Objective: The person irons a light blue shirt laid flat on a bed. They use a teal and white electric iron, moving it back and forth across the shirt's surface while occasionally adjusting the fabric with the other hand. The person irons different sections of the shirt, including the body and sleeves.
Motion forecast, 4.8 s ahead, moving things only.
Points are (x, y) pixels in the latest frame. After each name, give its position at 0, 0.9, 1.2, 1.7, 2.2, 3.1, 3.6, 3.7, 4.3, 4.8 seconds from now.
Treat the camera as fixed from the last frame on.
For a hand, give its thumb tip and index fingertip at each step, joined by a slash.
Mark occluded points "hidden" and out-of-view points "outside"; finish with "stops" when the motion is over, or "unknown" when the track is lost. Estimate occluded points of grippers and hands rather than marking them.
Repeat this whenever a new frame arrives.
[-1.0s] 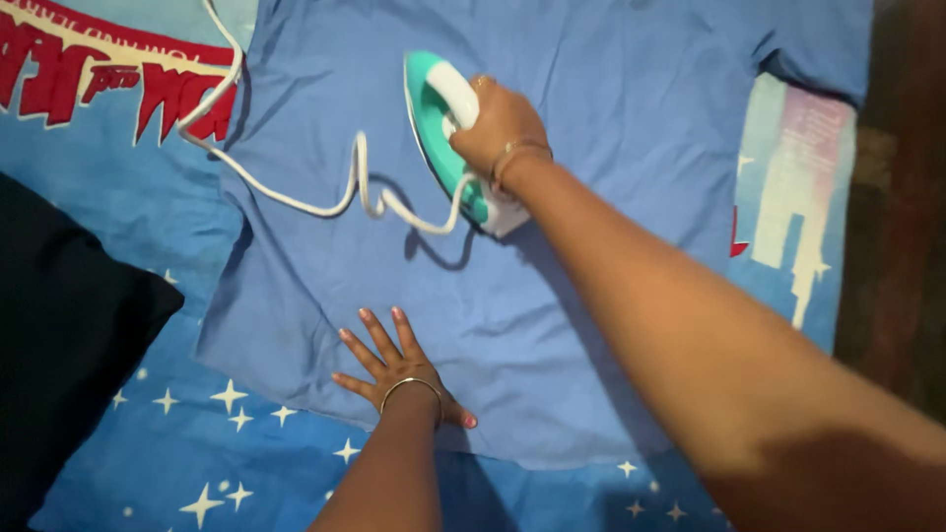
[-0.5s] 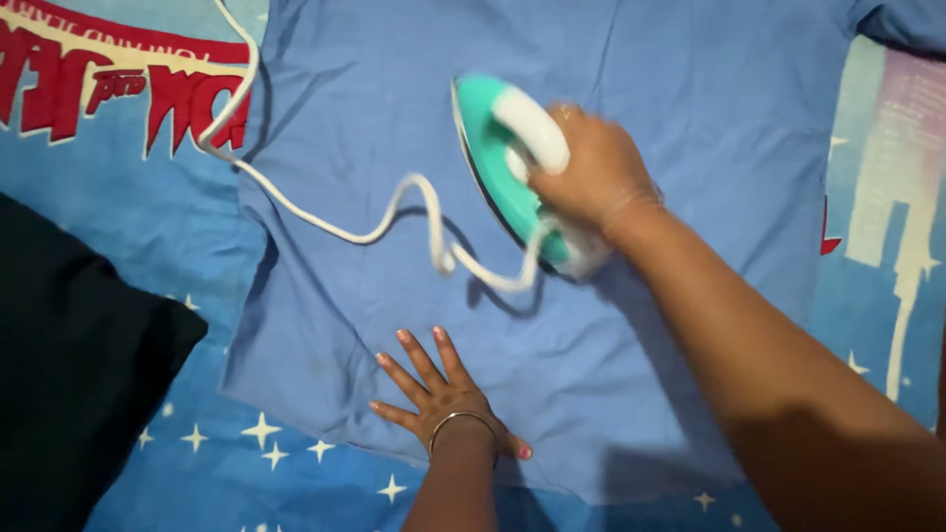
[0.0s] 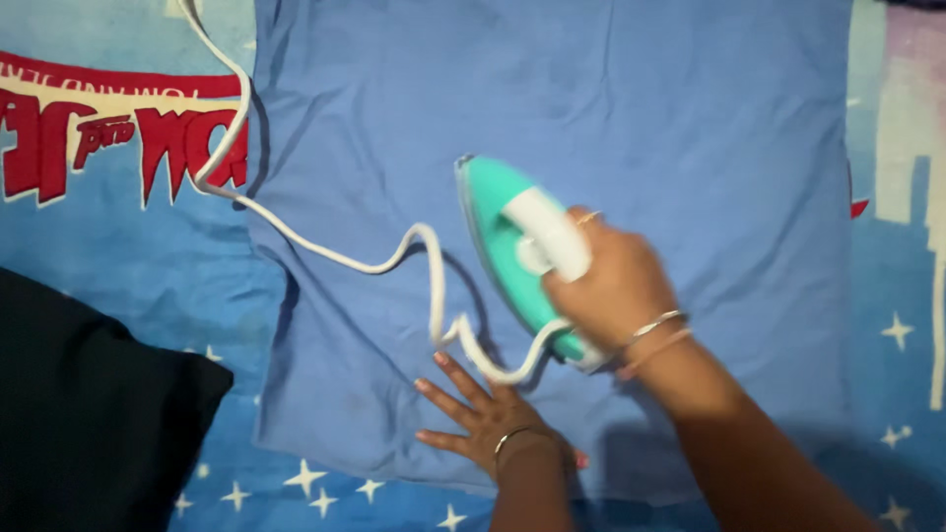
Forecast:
teal and white electric iron: (535, 262) (538, 230) (526, 281) (500, 249) (425, 207) (487, 171) (488, 201) (510, 222) (535, 184) (556, 215)
left hand: (583, 463)/(472, 360) (610, 455)/(485, 347) (603, 475)/(479, 355) (614, 462)/(492, 339) (583, 385)/(510, 309) (549, 377)/(482, 332) (522, 371)/(497, 362) (507, 363)/(486, 352) (509, 326)/(487, 318) (415, 293)/(366, 288)
right hand: (549, 266)/(552, 225) (547, 236)/(556, 185) (542, 308)/(510, 252) (478, 279)/(455, 229) (407, 213)/(392, 179) (479, 188)/(496, 151) (467, 230)/(491, 152) (481, 258)/(508, 167) (481, 244)/(552, 183) (528, 250)/(580, 186)

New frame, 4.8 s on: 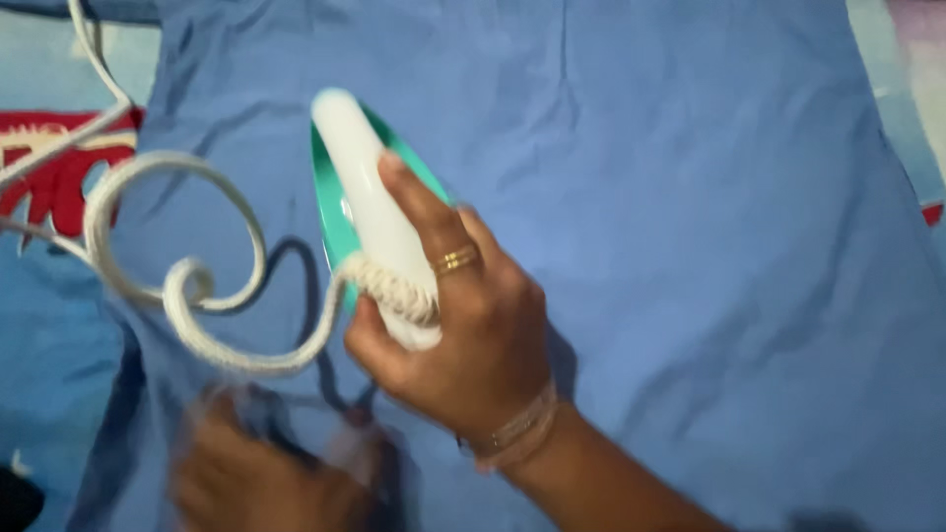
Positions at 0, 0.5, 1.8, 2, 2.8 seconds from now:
teal and white electric iron: (384, 222) (339, 183) (459, 267) (444, 270) (544, 359)
left hand: (261, 387)/(179, 391) (215, 225)/(180, 207) (300, 191)/(221, 132) (285, 186)/(225, 122) (467, 384)/(406, 323)
right hand: (364, 292)/(395, 160) (327, 248)/(340, 108) (471, 285)/(503, 202) (446, 269)/(488, 190) (551, 363)/(603, 284)

